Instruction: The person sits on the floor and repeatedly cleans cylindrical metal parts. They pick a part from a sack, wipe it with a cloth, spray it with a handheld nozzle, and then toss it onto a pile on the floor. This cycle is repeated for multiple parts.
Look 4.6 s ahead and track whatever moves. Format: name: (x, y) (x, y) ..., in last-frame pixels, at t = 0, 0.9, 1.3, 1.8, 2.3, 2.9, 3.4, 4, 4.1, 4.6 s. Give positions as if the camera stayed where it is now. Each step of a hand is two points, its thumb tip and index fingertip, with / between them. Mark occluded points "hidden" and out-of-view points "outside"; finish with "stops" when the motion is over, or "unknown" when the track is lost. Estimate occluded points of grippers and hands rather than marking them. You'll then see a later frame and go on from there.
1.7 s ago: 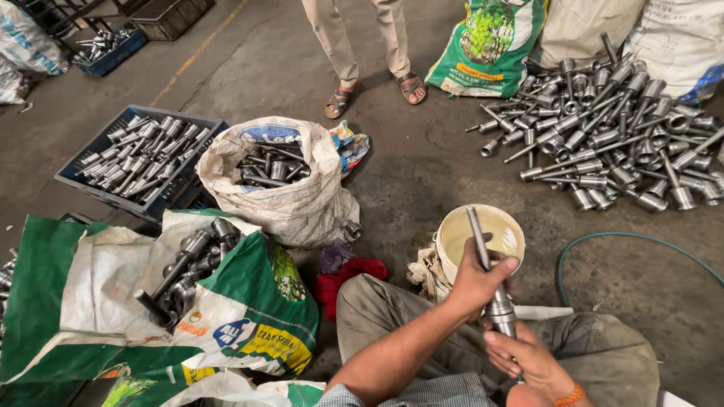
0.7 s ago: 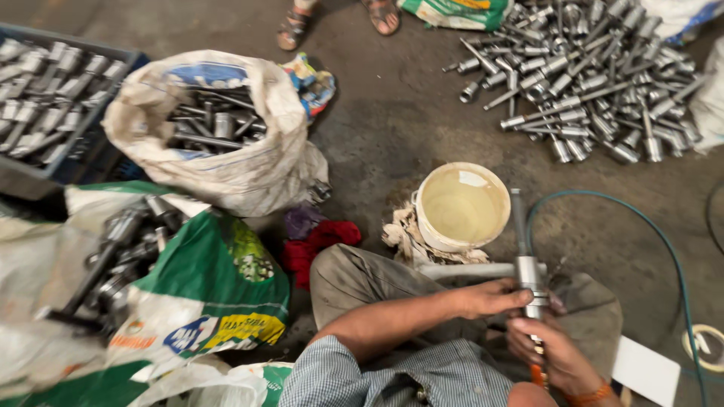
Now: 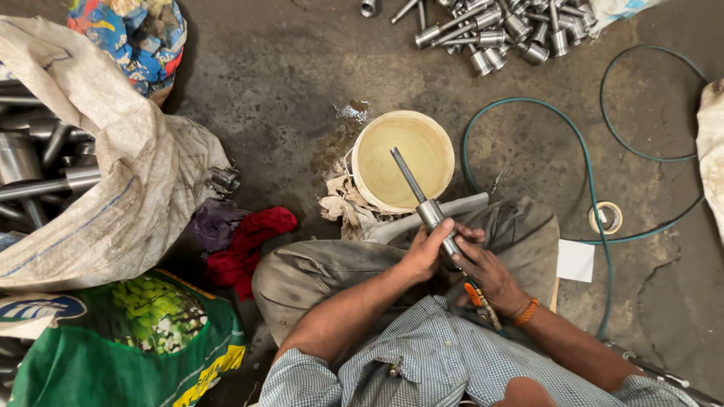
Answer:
steel cylindrical part with long shaft: (423, 201) (412, 206) (415, 200) (418, 188) (409, 177) (406, 169) (400, 166) (413, 171) (417, 181) (406, 170)
metal nozzle with orange valve on teal hose: (455, 254) (453, 254) (462, 239) (470, 218) (462, 201) (454, 187) (447, 184) (466, 201) (466, 213) (446, 221)
left hand: (446, 222)/(463, 234) (434, 224)/(460, 233) (433, 226)/(461, 224) (435, 228)/(456, 216) (448, 234)/(460, 218) (462, 241)/(468, 224) (459, 236)/(458, 210) (427, 195)/(462, 200) (418, 178)/(452, 187) (408, 159)/(430, 178)
right hand: (457, 299)/(453, 256) (468, 300)/(458, 248) (500, 269)/(468, 230) (524, 227)/(470, 213) (518, 205)/(459, 203) (503, 183)/(463, 185) (493, 178)/(454, 181) (521, 221)/(476, 198) (523, 237)/(480, 201) (488, 248)/(497, 237)

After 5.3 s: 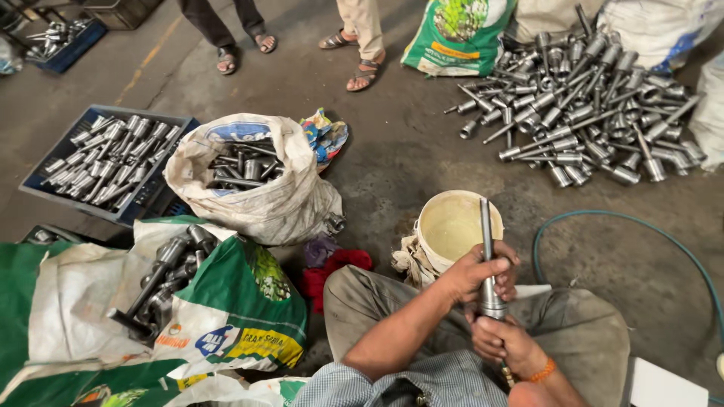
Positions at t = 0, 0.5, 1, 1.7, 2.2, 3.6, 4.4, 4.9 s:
steel cylindrical part with long shaft: (489, 260) (482, 268) (484, 271) (486, 287) (482, 287) (504, 145) hidden hidden
metal nozzle with orange valve on teal hose: (494, 323) (493, 325) (501, 329) (505, 341) (501, 337) (580, 326) (581, 328) (598, 312)
left hand: (505, 265)/(511, 264) (497, 279)/(503, 271) (492, 299)/(493, 267) (490, 245)/(482, 245) (481, 243)/(478, 241) (502, 151)/(504, 144) (518, 210)/(526, 196) (307, 397)/(301, 398)
right hand: (485, 322)/(472, 322) (490, 327)/(478, 330) (482, 328)/(480, 327) (486, 344)/(494, 338) (478, 340)/(485, 319) (571, 330)/(562, 330) (571, 334)/(563, 333) (593, 316)/(591, 324)

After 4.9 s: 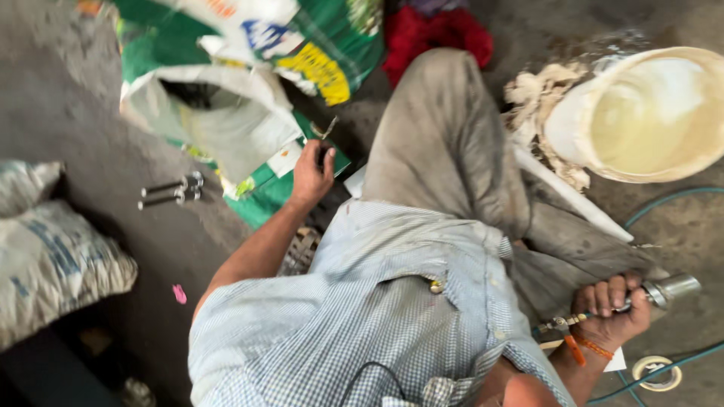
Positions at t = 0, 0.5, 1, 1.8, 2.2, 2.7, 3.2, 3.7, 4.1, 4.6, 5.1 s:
steel cylindrical part with long shaft: hidden hidden hidden (522, 98) (615, 208) (652, 184) (608, 189) (592, 196) (628, 192) (652, 217) outside
metal nozzle with orange valve on teal hose: (650, 295) (651, 292) (608, 283) (535, 221) (539, 253) (568, 226) (544, 242) (541, 252) (559, 242) (567, 250) (613, 267)
left hand: (333, 148)/(327, 144) (212, 53)/(181, 51) (235, 82)/(213, 68) (546, 122)/(546, 130) (598, 276)/(606, 250) (639, 254)/(642, 238) (645, 153)/(709, 106) (638, 147)/(683, 86) (648, 137)/(681, 109) (622, 266)/(722, 169) (504, 310)/(529, 307)
right hand: (642, 293)/(629, 294) (635, 282)/(625, 294) (581, 276)/(585, 273) (515, 222)/(537, 223) (522, 258)/(557, 217) (541, 219)/(567, 207) (516, 236)/(526, 228) (512, 247)/(523, 238) (527, 234)/(532, 230) (547, 241)/(546, 234) (611, 250)/(608, 253)

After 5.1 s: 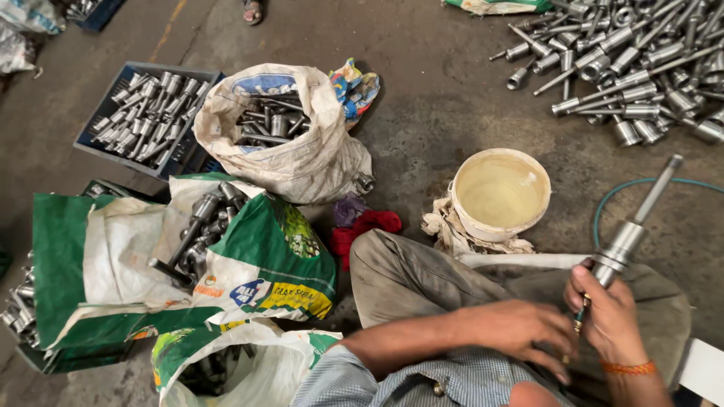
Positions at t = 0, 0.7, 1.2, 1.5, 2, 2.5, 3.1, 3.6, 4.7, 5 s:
steel cylindrical part with long shaft: (637, 220) (616, 244) (537, 250) (524, 237) (514, 233) (514, 227) (517, 214) (513, 203) (504, 193) (504, 193)
metal nozzle with orange valve on teal hose: (597, 283) (616, 315) (564, 328) (546, 300) (536, 285) (544, 277) (560, 250) (559, 229) (538, 207) (538, 206)
left hand: (558, 382)/(571, 362) (579, 306)/(587, 290) (549, 274)/(563, 295) (541, 259)/(560, 280) (535, 253)/(556, 274) (527, 244)/(560, 265) (531, 238)/(564, 253) (529, 232)/(555, 235) (528, 230)/(549, 226) (527, 230)/(548, 226)
right hand: (580, 272)/(583, 276) (591, 311)/(601, 328) (579, 342)/(577, 327) (535, 338)/(549, 291) (526, 326)/(541, 277) (543, 313)/(554, 273) (596, 266)/(569, 249) (608, 233)/(555, 234) (576, 203)/(540, 212) (575, 203)/(541, 212)

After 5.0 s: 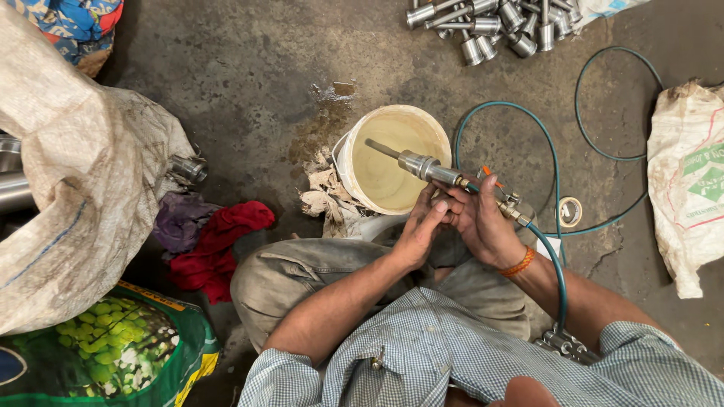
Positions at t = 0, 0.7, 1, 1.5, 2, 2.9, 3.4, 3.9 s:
steel cylindrical part with long shaft: (402, 157) (407, 173) (402, 175) (522, 226) (431, 212) (467, 228) (433, 210) (413, 190)
metal nozzle with orange valve on teal hose: (448, 176) (446, 217) (432, 224) (479, 266) (439, 251) (459, 261) (440, 239) (425, 223)
left hand: (440, 204)/(443, 181) (408, 164)/(436, 181) (405, 169)/(425, 189) (521, 273)/(521, 255) (462, 212)/(453, 208) (464, 265)/(472, 214) (462, 263)/(459, 217) (435, 204)/(412, 181)
right hand: (495, 178)/(445, 177) (460, 254)/(464, 212) (463, 241)/(466, 231) (494, 270)/(453, 277) (423, 260)/(428, 243) (467, 263)/(443, 268) (433, 246)/(413, 239) (407, 227)/(402, 200)

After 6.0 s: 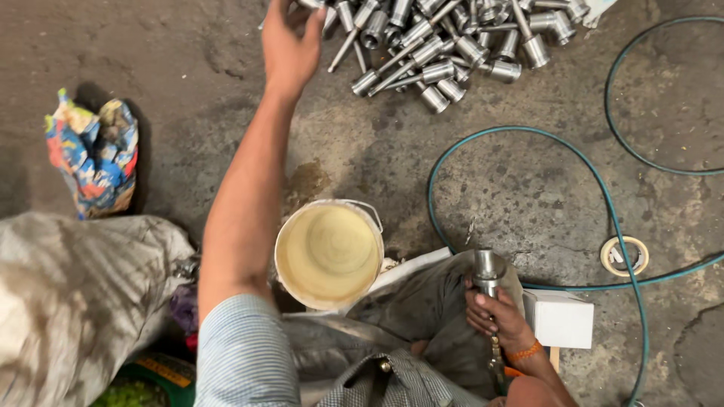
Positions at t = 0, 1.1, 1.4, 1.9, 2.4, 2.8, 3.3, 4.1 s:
metal nozzle with orange valve on teal hose: (488, 283) (502, 270) (495, 286) (479, 301) (466, 298) (409, 372) outside outside
left hand: (324, 2)/outside outside outside outside outside outside outside outside
right hand: (480, 295)/(468, 286) (489, 269)/(498, 283) (481, 289)/(499, 306) (463, 307)/(476, 317) (448, 307)/(458, 308) (400, 390)/(401, 368) outside outside

